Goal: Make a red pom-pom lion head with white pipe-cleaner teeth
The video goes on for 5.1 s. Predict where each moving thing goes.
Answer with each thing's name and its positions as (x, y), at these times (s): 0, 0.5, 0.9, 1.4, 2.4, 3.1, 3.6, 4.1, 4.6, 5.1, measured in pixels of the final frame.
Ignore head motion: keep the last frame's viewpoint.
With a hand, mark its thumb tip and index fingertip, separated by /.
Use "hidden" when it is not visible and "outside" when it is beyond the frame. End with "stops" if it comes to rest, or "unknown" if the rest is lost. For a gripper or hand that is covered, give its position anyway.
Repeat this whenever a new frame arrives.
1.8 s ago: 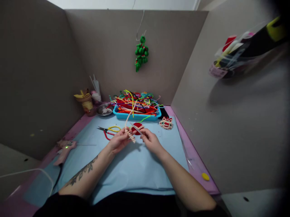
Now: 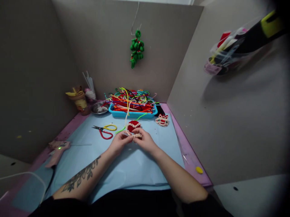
coiled white pipe cleaner: (131, 134) (130, 136) (128, 137) (128, 137) (133, 136) (134, 146) (133, 134) (134, 132) (133, 147) (134, 133)
thin translucent plastic rod: hidden (128, 138) (126, 140) (126, 140) (129, 136) (130, 147) (131, 132) (131, 131) (130, 149) (132, 132)
left hand: (133, 137)/(131, 137) (133, 139)/(129, 138) (133, 140)/(129, 139) (132, 141)/(130, 139) (132, 140)/(132, 140) (133, 143)/(130, 142) (132, 137)/(133, 137) (130, 135)/(128, 135) (133, 145)/(131, 144) (133, 137)/(133, 138)
right hand: (133, 138)/(132, 133) (135, 139)/(132, 133) (135, 142)/(130, 138) (134, 142)/(130, 139) (136, 134)/(136, 134) (134, 148)/(133, 147) (137, 134)/(135, 135) (137, 132)/(137, 133) (136, 148)/(135, 148) (138, 133)/(137, 134)

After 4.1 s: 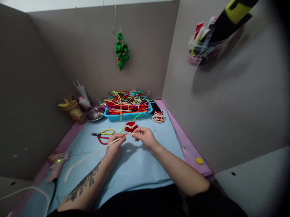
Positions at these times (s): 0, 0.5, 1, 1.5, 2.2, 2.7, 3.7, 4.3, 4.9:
coiled white pipe cleaner: (130, 134) (131, 149) (130, 135) (128, 133) (129, 138) (128, 132) (125, 135) (125, 136) (127, 138)
thin translucent plastic rod: (126, 133) (128, 151) (128, 135) (126, 133) hidden hidden hidden hidden (141, 151)
left hand: (126, 138)/(124, 138) (131, 146)/(129, 146) (129, 139)/(129, 140) (126, 135)/(125, 137) (128, 140)/(128, 141) (124, 136)/(123, 136) (122, 134)/(122, 133) (123, 135)/(122, 133) (124, 136)/(124, 135)
right hand: (132, 134)/(133, 134) (134, 149)/(133, 150) (134, 135)/(133, 135) (132, 134)/(133, 134) (134, 138)/(133, 139) (132, 133)/(133, 133) (130, 138)/(129, 133) (128, 140)/(127, 139) (128, 143)/(129, 144)

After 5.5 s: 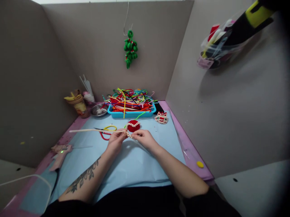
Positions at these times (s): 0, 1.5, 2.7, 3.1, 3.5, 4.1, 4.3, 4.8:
thin translucent plastic rod: (135, 141) (134, 148) (137, 154) (142, 151) hidden hidden hidden (143, 155)
right hand: (132, 136)/(131, 137) (128, 144)/(129, 142) (128, 143)/(127, 142) (128, 143)/(131, 141) (133, 140)/(132, 137) (133, 136)/(130, 135) (130, 140)/(128, 136) (126, 148)/(131, 149)

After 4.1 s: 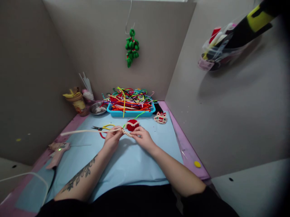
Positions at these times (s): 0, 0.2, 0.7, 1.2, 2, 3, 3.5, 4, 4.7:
left hand: (122, 130)/(122, 129) (122, 129)/(121, 129) (123, 130)/(122, 131) (122, 130)/(122, 129) (122, 130)/(122, 129) (120, 129)/(119, 128) (121, 130)/(121, 129) (118, 128)/(117, 128) (117, 127)/(116, 128)
right hand: (132, 135)/(129, 134) (129, 139)/(127, 135) (125, 147)/(130, 148) (129, 141)/(129, 134) (132, 136)/(132, 132) (128, 139)/(129, 143) (133, 143)/(130, 140) (134, 135)/(130, 134) (129, 138)/(128, 138)

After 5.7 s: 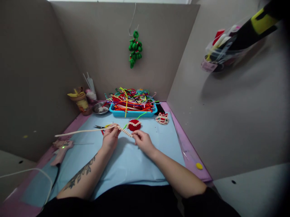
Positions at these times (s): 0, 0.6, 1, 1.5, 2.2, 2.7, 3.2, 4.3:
left hand: (118, 126)/(117, 126) (119, 127)/(118, 127) (118, 126)/(117, 126) (118, 126)/(117, 126) (118, 127)/(118, 127) (122, 128)/(121, 125) (123, 128)/(122, 125) (123, 129)/(123, 127)

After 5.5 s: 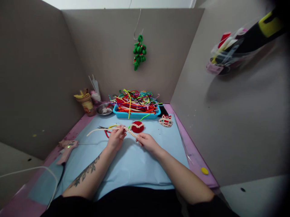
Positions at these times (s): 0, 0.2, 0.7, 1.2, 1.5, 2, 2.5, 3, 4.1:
coiled white pipe cleaner: (130, 131) (130, 132) (132, 131) (134, 135) (135, 140) (135, 133) (135, 137) (135, 137) (136, 139)
left hand: (123, 127)/(124, 127) (124, 129)/(123, 129) (130, 132)/(127, 132) (131, 135)/(129, 136) (133, 137)/(128, 139) (133, 134)/(131, 135) (133, 135)/(129, 138) (133, 134)/(128, 137) (129, 133)/(126, 136)
right hand: (137, 137)/(137, 142) (137, 139)/(138, 143) (135, 134)/(133, 131) (135, 137)/(134, 137) (134, 140)/(133, 141) (136, 135)/(135, 136) (134, 136)/(135, 139) stops

